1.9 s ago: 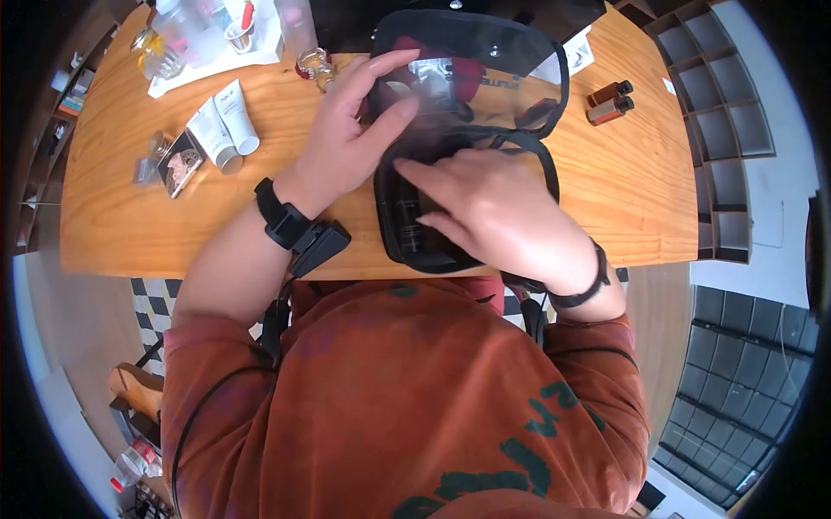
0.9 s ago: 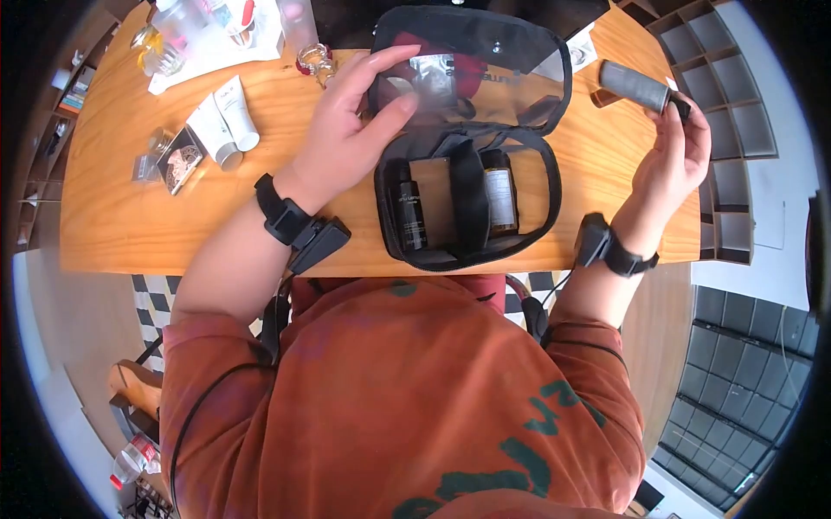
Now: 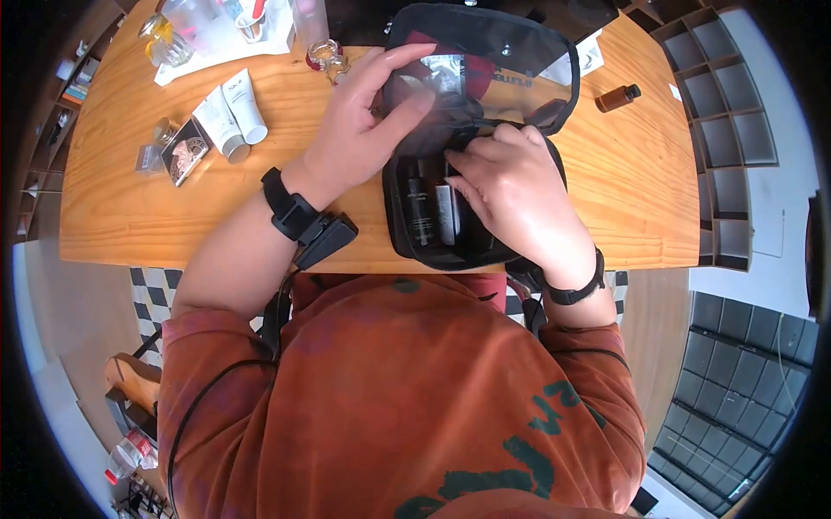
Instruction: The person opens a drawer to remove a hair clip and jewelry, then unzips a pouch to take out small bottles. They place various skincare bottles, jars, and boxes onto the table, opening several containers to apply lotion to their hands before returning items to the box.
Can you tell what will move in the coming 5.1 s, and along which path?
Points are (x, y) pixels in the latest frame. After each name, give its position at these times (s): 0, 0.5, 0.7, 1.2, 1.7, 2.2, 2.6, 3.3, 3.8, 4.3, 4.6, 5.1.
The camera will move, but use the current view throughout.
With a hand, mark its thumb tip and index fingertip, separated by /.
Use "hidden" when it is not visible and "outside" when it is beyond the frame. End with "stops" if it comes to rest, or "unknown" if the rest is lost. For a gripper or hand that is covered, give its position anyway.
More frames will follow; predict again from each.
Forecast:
black mesh zip pouch: (475, 179) (479, 178) (479, 178) (481, 178) (483, 170) (483, 169) (510, 161) (496, 196) (494, 217) (486, 229) (472, 234) (460, 235)
small amber bottle with black cap: (617, 97) (617, 97) (620, 99) (641, 97) (570, 180) (541, 178) (529, 205) hidden hidden hidden hidden hidden
left hand: (426, 99)/(432, 51) (428, 101)/(436, 54) (427, 101)/(433, 54) (426, 100)/(431, 54) (421, 101)/(425, 51) (423, 98)/(404, 33) (391, 69)/(356, 1) (513, 162)/(515, 135) (504, 185)/(499, 163) (473, 198)/(487, 169) (482, 196)/(480, 168) (502, 183)/(485, 163)
right hand: (458, 185)/(457, 163) (651, 93)/(669, 90) (623, 92)/(650, 89) (655, 98)/(664, 93) (576, 175)/(571, 140) (538, 165)/(548, 141) (584, 123)/(589, 118) (554, 133)/(528, 131) (553, 153)/(532, 149) (535, 171)/(520, 166) (511, 158)/(499, 153) (514, 159)/(512, 152)

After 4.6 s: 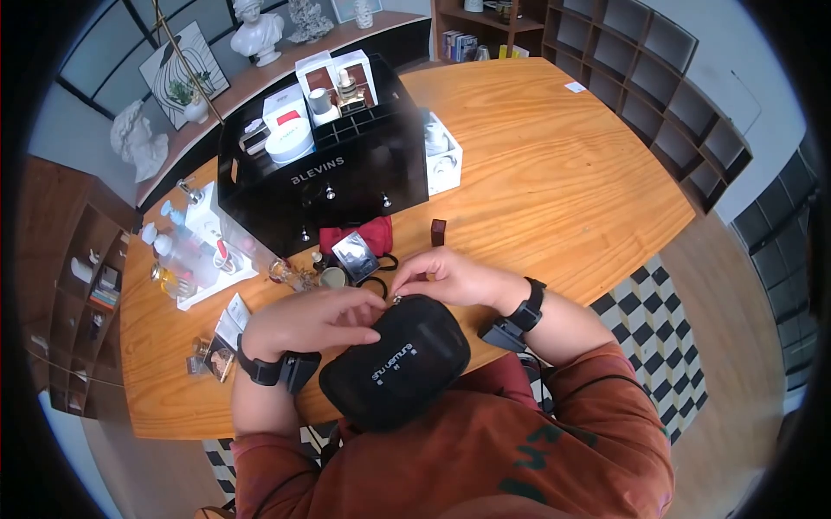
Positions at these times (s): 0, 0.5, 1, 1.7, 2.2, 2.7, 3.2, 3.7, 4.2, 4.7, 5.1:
black mesh zip pouch: (395, 362) (387, 366) (382, 366) (382, 365) (368, 354) (423, 350) (414, 352) (376, 334) (410, 350) (395, 341) (396, 340)
left hand: (377, 338)/(380, 316) (396, 320)/(385, 309) (385, 314)/(373, 305) (391, 298)/(385, 296) (339, 286)/(330, 283) (345, 332)/(335, 324) (381, 293)/(379, 283) (314, 308)/(308, 304) (393, 293)/(386, 291) (367, 277)/(360, 277) (367, 275)/(359, 273)
right hand: (401, 296)/(392, 297) (403, 296)/(399, 292) (418, 302)/(409, 299) (414, 287)/(410, 285) (435, 316)/(439, 306) (407, 277)/(409, 273) (413, 295)/(414, 289) (444, 293)/(449, 284) (409, 273)/(409, 266) (429, 272)/(431, 268) (438, 269)/(441, 266)

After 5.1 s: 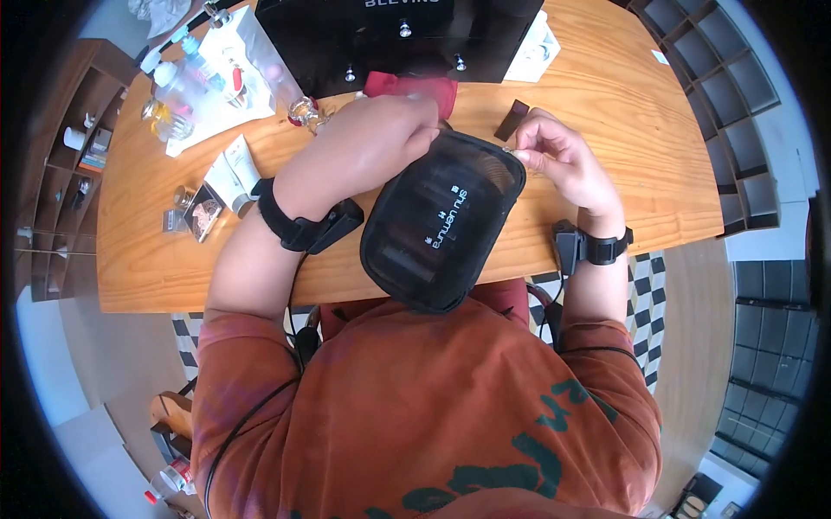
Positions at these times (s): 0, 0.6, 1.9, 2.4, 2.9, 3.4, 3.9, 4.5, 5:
black mesh zip pouch: (441, 221) (464, 237) (469, 241) (467, 240) (465, 242) (460, 235) (445, 229) (438, 236) (551, 206)
right hand: (516, 154)/(521, 152) (521, 171)/(526, 172) (508, 167)/(497, 163) (515, 166)/(511, 161) (531, 185)/(527, 179) (537, 213)/(535, 207) (475, 245)/(498, 248) (488, 240)/(501, 257) (612, 202)/(608, 212)

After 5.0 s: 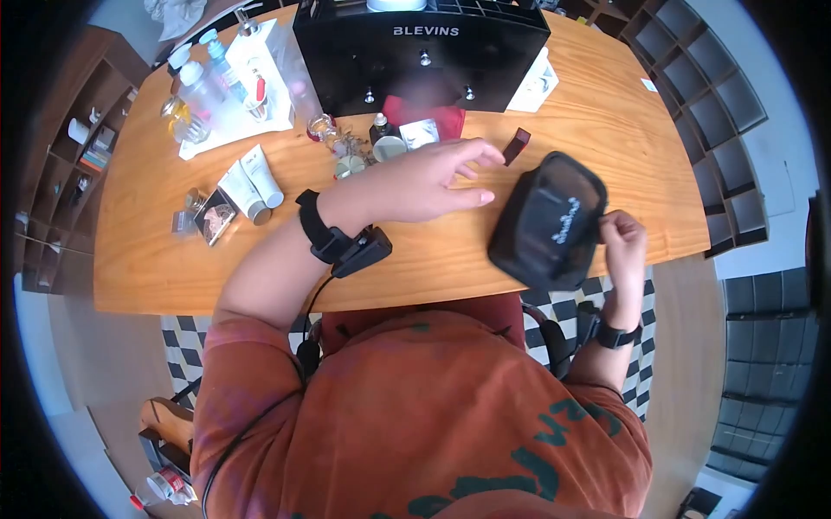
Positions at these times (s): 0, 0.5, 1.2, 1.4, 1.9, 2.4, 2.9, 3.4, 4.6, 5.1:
black mesh zip pouch: (549, 222) (601, 188) (576, 82) (568, 75) (546, 54) stops
dark red lipstick: (515, 145) (515, 145) (515, 145) (515, 145) (512, 146) (509, 34) outside hidden hidden hidden
black hair tie: hidden (353, 227) (389, 233) (421, 209) stops
black hair tie: (450, 155) (450, 155) (450, 155) (450, 155) (450, 155) (450, 155) (450, 155) (450, 155) (449, 151) outside
left hand: (487, 195)/(497, 163) (395, 151)/(397, 129) (386, 220)/(392, 212) (409, 204)/(411, 192) (390, 168)/(387, 133) (395, 184)/(399, 148) (395, 185)/(398, 150) (395, 184)/(397, 150) (391, 181)/(390, 150) (392, 180)/(390, 149)
right hand: (603, 220)/(599, 229) (612, 234)/(635, 190) (592, 113)/(592, 85) (583, 105)/(580, 80) (526, 127)/(531, 108) (521, 41)/(529, 21) outside outside (461, 147)/(460, 145) outside

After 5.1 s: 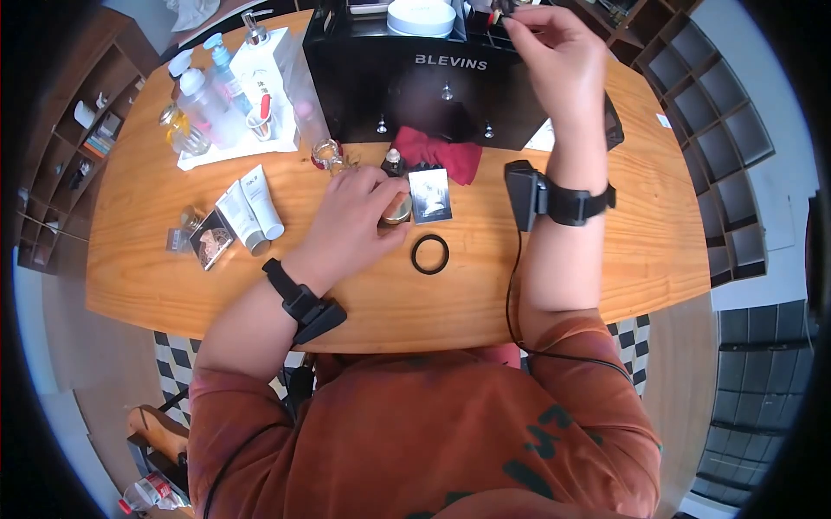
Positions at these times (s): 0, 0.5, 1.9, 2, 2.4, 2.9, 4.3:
black hair tie: (506, 21) (467, 30) hidden hidden hidden hidden hidden
red fabric bow hair clip: (438, 153) (438, 153) (420, 148) (415, 150) (445, 210) (500, 163) (457, 189)
silver foil sachet: (430, 195) (430, 195) (430, 195) (430, 195) (430, 195) (430, 195) (448, 164)
right hand: (514, 26)/(519, 25) (485, 38)/(483, 28) (428, 155)/(419, 135) (423, 158)/(417, 142) (433, 174)/(432, 164) (510, 138)/(516, 134) (468, 143)/(472, 142)

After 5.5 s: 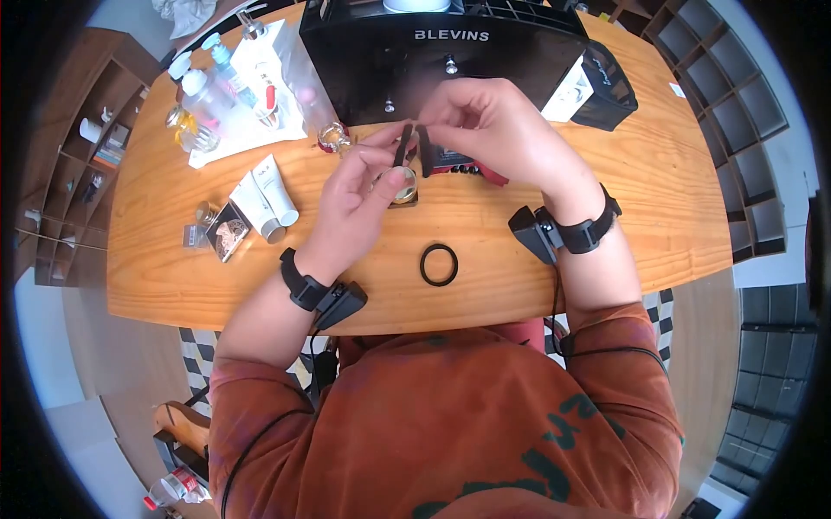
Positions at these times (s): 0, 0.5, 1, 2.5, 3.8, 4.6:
black hair tie: (403, 147) (381, 157) (337, 163) (335, 159) (372, 159) (428, 183)
left hand: (399, 173)/(399, 169) (390, 169)/(401, 153) (382, 168)/(390, 156) (315, 153)/(382, 149) (404, 185)/(406, 167) (411, 205)/(418, 165)
right hand: (427, 134)/(428, 131) (394, 158)/(388, 144) (368, 217)/(328, 200) outside (373, 162)/(364, 125) (453, 56)/(451, 48)

